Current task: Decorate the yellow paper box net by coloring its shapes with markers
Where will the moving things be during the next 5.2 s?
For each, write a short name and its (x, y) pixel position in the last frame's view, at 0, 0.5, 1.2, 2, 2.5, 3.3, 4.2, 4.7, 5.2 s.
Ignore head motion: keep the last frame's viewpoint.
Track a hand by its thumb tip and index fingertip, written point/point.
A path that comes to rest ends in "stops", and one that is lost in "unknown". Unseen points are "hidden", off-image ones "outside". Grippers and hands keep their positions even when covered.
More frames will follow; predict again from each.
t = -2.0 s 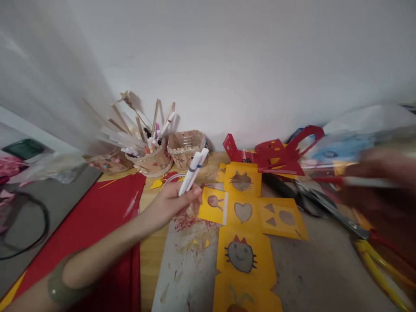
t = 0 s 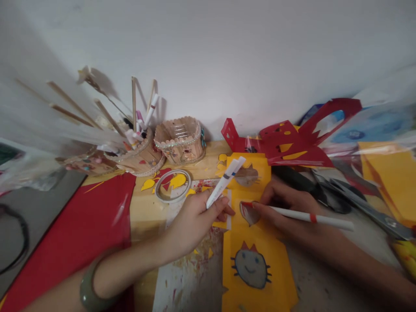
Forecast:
white marker with red band: (299, 216) (303, 215) (304, 216) (309, 218) (306, 218) (300, 213) (301, 215) (299, 215) (301, 218)
right hand: (251, 203)/(268, 213) (251, 204)/(270, 214) (254, 205)/(273, 215) (257, 206)/(277, 215) (254, 205)/(275, 216) (255, 201)/(271, 211) (250, 205)/(270, 215) (251, 207)/(273, 219) (253, 210)/(276, 222)

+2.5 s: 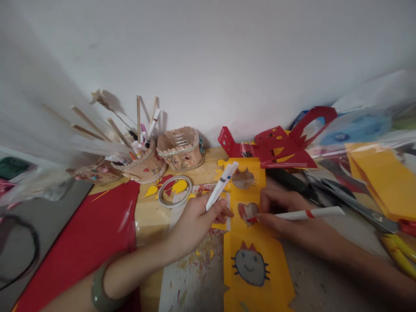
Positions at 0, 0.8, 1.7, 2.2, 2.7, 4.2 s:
right hand: (250, 206)/(270, 215) (251, 202)/(266, 211) (246, 206)/(265, 215) (247, 207)/(268, 218) (249, 210)/(270, 220) (253, 214)/(273, 222)

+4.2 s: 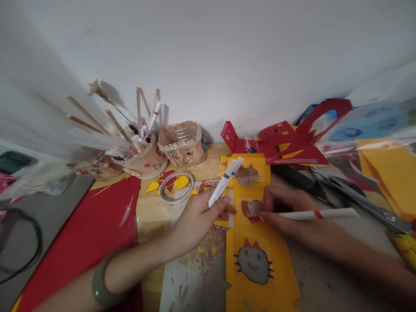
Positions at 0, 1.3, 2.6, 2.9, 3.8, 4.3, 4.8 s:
right hand: (258, 211)/(279, 220) (259, 207)/(277, 215) (256, 207)/(273, 217) (255, 202)/(272, 213) (257, 202)/(276, 211) stops

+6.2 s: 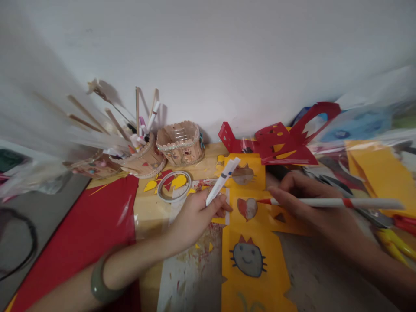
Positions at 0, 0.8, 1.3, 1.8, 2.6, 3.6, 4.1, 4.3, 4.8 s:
white marker with red band: (328, 203) (309, 223) (303, 220) (303, 220) (305, 223) (296, 221) (303, 223) (301, 223) (310, 226)
right hand: (267, 190)/(286, 204) (263, 208)/(281, 221) (265, 209)/(281, 222) (263, 209)/(280, 222) (263, 212)/(282, 225) (256, 211)/(267, 221) (260, 212)/(276, 224) (261, 213)/(279, 227) (264, 212)/(285, 225)

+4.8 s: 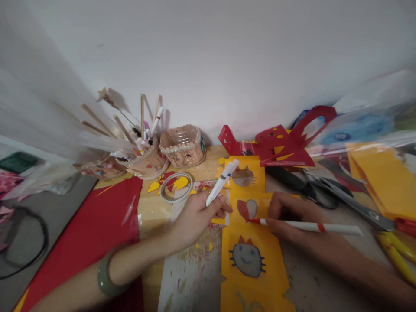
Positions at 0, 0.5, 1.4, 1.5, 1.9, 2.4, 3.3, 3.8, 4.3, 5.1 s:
white marker with red band: (306, 226) (301, 218) (299, 218) (304, 222) (307, 225) (307, 224) (305, 221) (307, 220) (307, 223) (305, 219)
right hand: (262, 213)/(282, 226) (262, 203)/(273, 214) (262, 205)/(273, 216) (262, 210)/(277, 221) (263, 212)/(283, 224) (264, 213)/(283, 225) (263, 206)/(278, 219) (265, 207)/(280, 218) (268, 212)/(285, 223) (263, 204)/(277, 215)

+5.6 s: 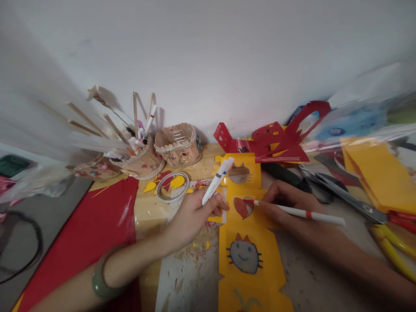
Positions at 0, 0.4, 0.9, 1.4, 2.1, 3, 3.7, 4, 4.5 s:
white marker with red band: (295, 211) (305, 216) (305, 218) (301, 220) (306, 214) (298, 211) stops
right hand: (260, 201)/(272, 211) (262, 204)/(278, 214) (264, 207)/(279, 217) (262, 210)/(280, 221) (264, 201)/(277, 211) (259, 198)/(271, 208) (260, 201)/(273, 211) (261, 200)/(273, 210) (261, 197)/(270, 208)

